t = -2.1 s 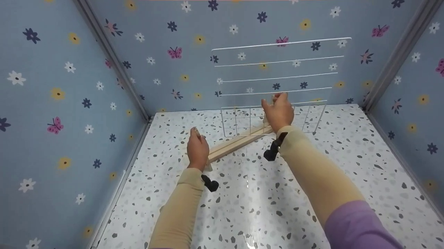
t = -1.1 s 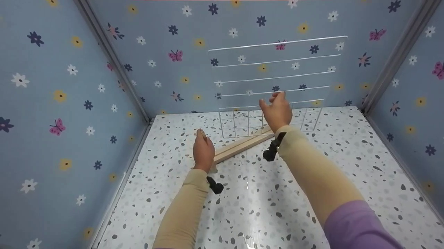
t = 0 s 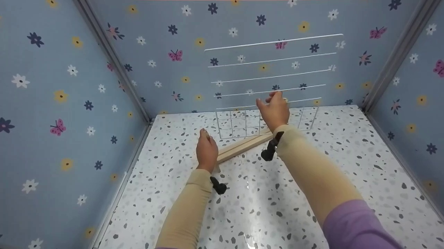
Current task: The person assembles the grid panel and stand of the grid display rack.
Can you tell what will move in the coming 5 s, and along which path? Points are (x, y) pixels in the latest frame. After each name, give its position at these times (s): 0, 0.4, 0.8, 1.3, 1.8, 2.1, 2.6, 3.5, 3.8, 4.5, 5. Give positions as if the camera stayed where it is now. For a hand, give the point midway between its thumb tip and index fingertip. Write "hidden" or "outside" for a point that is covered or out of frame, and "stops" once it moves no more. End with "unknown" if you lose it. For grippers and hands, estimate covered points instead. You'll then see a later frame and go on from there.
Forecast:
white wire grid panel: (268, 90) (267, 90) (266, 90) (265, 90) (263, 91) (262, 93) stops
right hand: (258, 95) (257, 95) (256, 95) (255, 96) (253, 98) (252, 99) stops

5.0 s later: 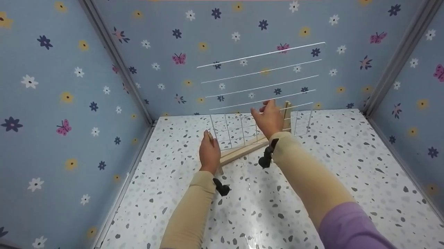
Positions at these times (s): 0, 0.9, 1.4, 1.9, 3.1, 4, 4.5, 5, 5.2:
white wire grid panel: (262, 98) (261, 93) (260, 88) (259, 86) (258, 80) (256, 78) stops
right hand: (252, 104) (251, 99) (249, 95) (247, 91) (246, 85) (245, 83) stops

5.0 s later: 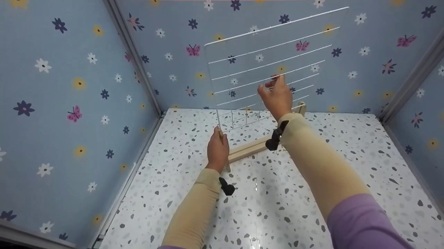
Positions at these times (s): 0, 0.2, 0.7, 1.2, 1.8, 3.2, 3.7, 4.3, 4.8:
white wire grid panel: (271, 75) (272, 76) (271, 76) (273, 76) (272, 76) (270, 78) (268, 81) (266, 85) (266, 90)
right hand: (259, 80) (260, 80) (260, 79) (261, 80) (260, 80) (259, 80) (260, 80) (258, 87) (259, 90)

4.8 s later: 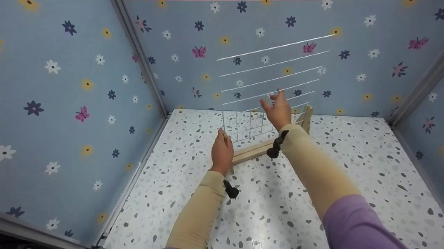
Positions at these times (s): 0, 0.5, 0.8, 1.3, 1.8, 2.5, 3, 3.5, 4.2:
white wire grid panel: (271, 92) (270, 94) (270, 96) (270, 98) (270, 100) (269, 102) (269, 105) (268, 108) (268, 110)
right hand: (263, 92) (262, 95) (262, 97) (263, 99) (262, 100) (261, 103) (260, 107) (260, 108) (260, 111)

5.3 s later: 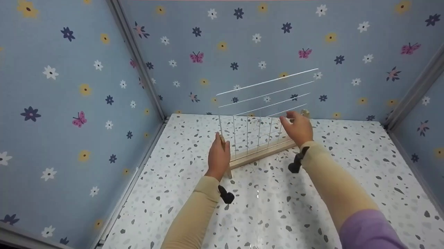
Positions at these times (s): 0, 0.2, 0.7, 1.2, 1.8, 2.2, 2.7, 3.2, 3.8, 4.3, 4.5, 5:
right hand: (278, 113) (288, 112) (302, 112) (298, 114) unknown

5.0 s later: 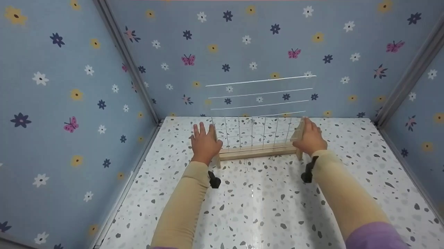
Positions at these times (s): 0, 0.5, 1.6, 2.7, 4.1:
white wire grid panel: (259, 115) (259, 114) (260, 114) (270, 116) hidden
left hand: (211, 128) (212, 125) (210, 119) unknown
right hand: (295, 126) (295, 128) (298, 117) (306, 119) unknown

